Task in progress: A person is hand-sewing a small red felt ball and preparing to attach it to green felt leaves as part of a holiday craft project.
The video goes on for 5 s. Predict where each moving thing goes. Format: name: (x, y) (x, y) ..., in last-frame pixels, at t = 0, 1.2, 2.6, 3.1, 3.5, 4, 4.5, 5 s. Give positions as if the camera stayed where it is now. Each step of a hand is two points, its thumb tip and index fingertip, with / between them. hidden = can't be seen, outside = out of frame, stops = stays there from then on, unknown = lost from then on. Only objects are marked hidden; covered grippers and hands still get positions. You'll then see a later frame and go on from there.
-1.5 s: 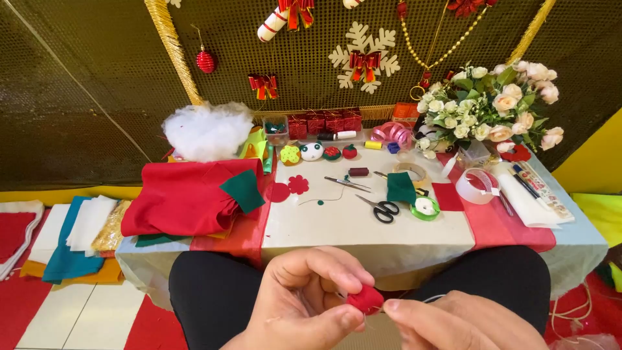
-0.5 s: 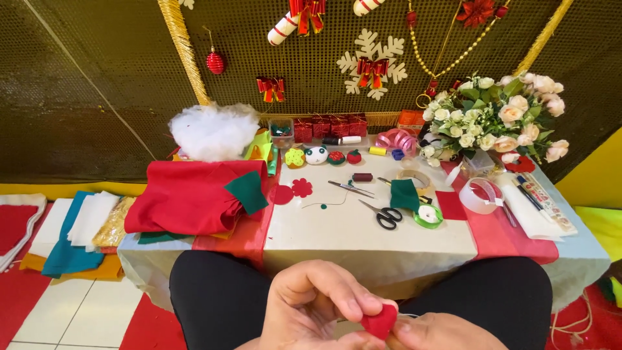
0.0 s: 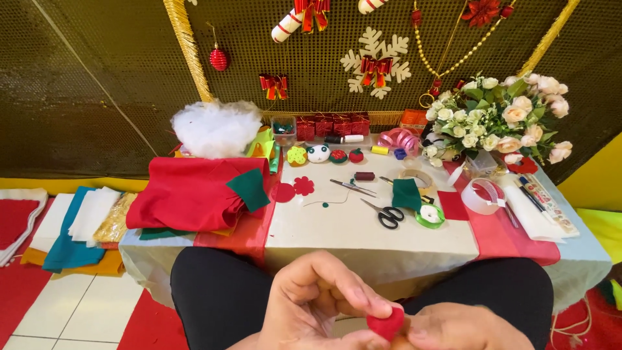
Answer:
small red felt ball: (386, 323) (379, 291) (386, 299) (386, 299) (385, 299) (387, 297) (398, 308) (409, 316)
sewing needle with white thread: hidden (391, 301) hidden hidden hidden hidden (394, 284) (412, 300)
left hand: (375, 340)/(358, 296) (381, 314)/(366, 279) (387, 318)/(373, 289) (386, 320)/(373, 288) (386, 318)/(373, 289) (384, 313)/(373, 283) (391, 317)/(386, 292) (399, 326)/(398, 303)
right hand: (426, 348)/(409, 338) (396, 297)/(403, 302) (391, 307)/(404, 301) (391, 316)/(403, 305) (385, 307)/(400, 303) (397, 334)/(420, 307) (400, 320)/(434, 278) (420, 280)/(407, 289)

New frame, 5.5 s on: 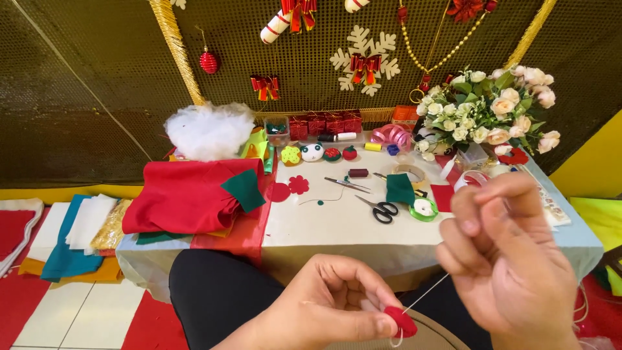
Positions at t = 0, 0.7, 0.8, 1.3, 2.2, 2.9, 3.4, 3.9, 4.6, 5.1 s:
small red felt ball: (400, 322) (398, 322) (392, 319) (366, 297) (374, 305) (375, 308) (372, 311) (370, 310) (376, 305) (383, 307)
sewing needle with white thread: (478, 197) (535, 170) (549, 177) (444, 317) (385, 317) (387, 321) (385, 322) (384, 322) (380, 310) (378, 282)
left hand: (393, 329)/(393, 311) (391, 331)/(393, 305) (388, 326)/(388, 302) (370, 314)/(357, 287) (376, 325)/(364, 297) (372, 326)/(364, 303) (368, 332)/(360, 308) (365, 332)/(358, 308) (370, 319)/(364, 295) (377, 316)/(364, 279)
right hand: (489, 207)/(485, 207) (551, 179)/(549, 182) (568, 185)/(556, 183) (482, 349)/(452, 313) (413, 347)/(394, 307) (398, 335)/(398, 338) (389, 330)/(393, 322) (385, 323)/(393, 320) (403, 344)/(416, 305) (402, 313)/(384, 280)

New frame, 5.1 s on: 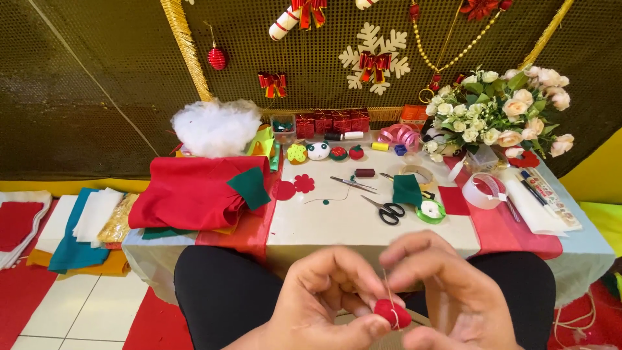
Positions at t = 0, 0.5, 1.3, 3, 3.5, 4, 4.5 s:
small red felt ball: (393, 314) (400, 333) (408, 340) (376, 319) (377, 319) (381, 325) (384, 326)
sewing needle with white thread: (388, 289) (452, 240) hidden hidden (397, 332) (398, 336) (399, 340)
left hand: (386, 324)/(373, 284) (394, 338)/(366, 290) (406, 347)/(382, 301) (350, 339)/(358, 327) (369, 340)/(377, 294) (370, 341)/(374, 307) (379, 341)/(380, 308)
right hand: (414, 323)/(393, 287) (458, 241)/(447, 251) outside/(609, 227) unknown

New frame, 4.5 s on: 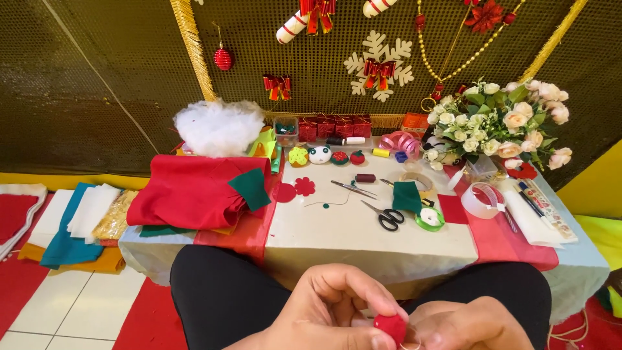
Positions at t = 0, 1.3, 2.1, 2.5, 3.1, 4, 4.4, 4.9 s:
small red felt ball: (391, 329) (385, 321) (407, 332) (412, 343) (411, 347) (386, 274) (383, 237) (388, 244)
sewing needle with white thread: (407, 343) (402, 328) (414, 320) (448, 232) (482, 179) (489, 176) hidden hidden
left hand: (386, 343)/(387, 311) (384, 333)/(387, 302) (398, 340)/(379, 293) (399, 342)/(385, 304) (402, 345)/(386, 310) (377, 271)/(379, 261) (369, 226)/(376, 226) (378, 250)/(385, 228)
right hand: outside/(435, 341) outside/(447, 335) (423, 302)/(411, 314) (454, 245)/(442, 254) (493, 194)/(480, 202) (498, 189)/(490, 189) (385, 248)/(389, 224) (390, 256)/(406, 227)

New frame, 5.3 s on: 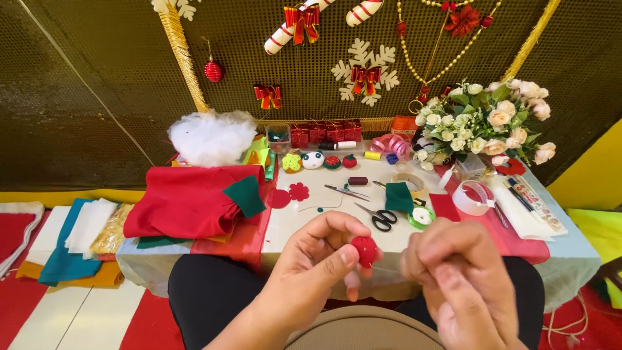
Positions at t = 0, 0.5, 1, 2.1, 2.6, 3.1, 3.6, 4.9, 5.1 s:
small red felt ball: (364, 251) (370, 279) (372, 284) (370, 288) (369, 293) (373, 301) (372, 294) (372, 293) (378, 298)
sewing needle with white thread: hidden (388, 278) (384, 284) (384, 295) (382, 299) (382, 298) (383, 294) (388, 301) (386, 304)
left hand: (353, 249)/(364, 237) (358, 275)/(371, 260) (361, 279)/(373, 265) (357, 286)/(367, 268) (362, 302)/(357, 284) (364, 308)/(359, 292) (361, 296)/(362, 283) (359, 290)/(365, 276) (368, 295)/(374, 281)
right hand: (437, 272)/(425, 261) (413, 299)/(401, 287) (409, 304)/(400, 289) (402, 300)/(395, 282) (400, 297)/(391, 286) (395, 295)/(390, 292) (399, 286)/(388, 288) (408, 283)/(405, 288) (399, 289)/(397, 290)

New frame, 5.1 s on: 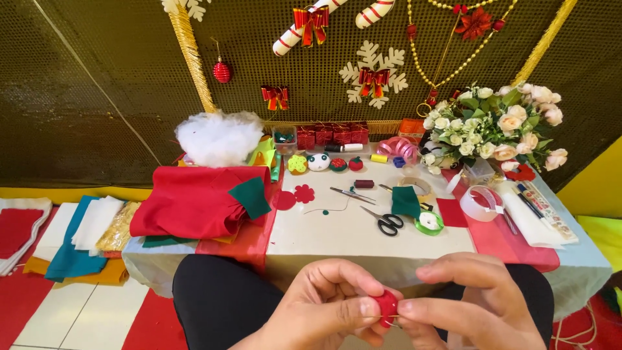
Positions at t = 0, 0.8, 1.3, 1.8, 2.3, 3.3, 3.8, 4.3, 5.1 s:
small red felt ball: (385, 308) (384, 276) (357, 272) (361, 263) (379, 273) (374, 293) (376, 296) (380, 312) (385, 332)
sewing needle with white thread: (394, 316) (415, 326) (430, 333) hidden hidden hidden (384, 318) (391, 319) hidden
left hand: (374, 306)/(381, 291) (374, 291)/(376, 273) (349, 276)/(347, 263) (353, 267)/(351, 253) (374, 279)/(374, 266) (364, 303)/(356, 292) (367, 308)/(359, 296) outside/(355, 313) (375, 334)/(380, 308)
right hand: (407, 301)/(405, 302) (413, 325)/(383, 336) outside/(452, 328) outside outside unknown

